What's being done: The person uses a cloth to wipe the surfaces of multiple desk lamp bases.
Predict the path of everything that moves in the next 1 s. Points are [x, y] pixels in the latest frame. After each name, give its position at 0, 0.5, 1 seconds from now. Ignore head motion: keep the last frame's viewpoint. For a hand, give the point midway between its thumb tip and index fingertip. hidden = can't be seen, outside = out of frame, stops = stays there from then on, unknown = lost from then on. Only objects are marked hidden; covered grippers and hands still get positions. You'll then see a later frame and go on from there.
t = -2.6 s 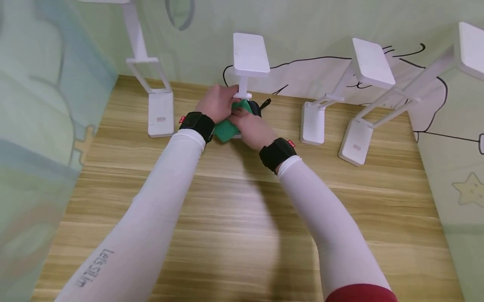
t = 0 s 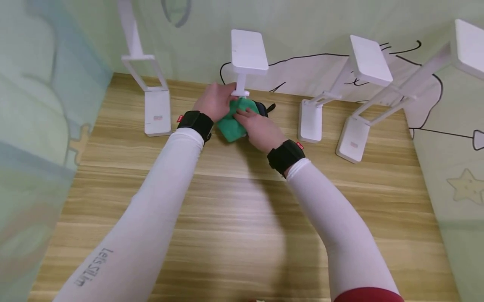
green and black cloth: [238, 118] [240, 129] hidden
right hand: [245, 122] [250, 132] unknown

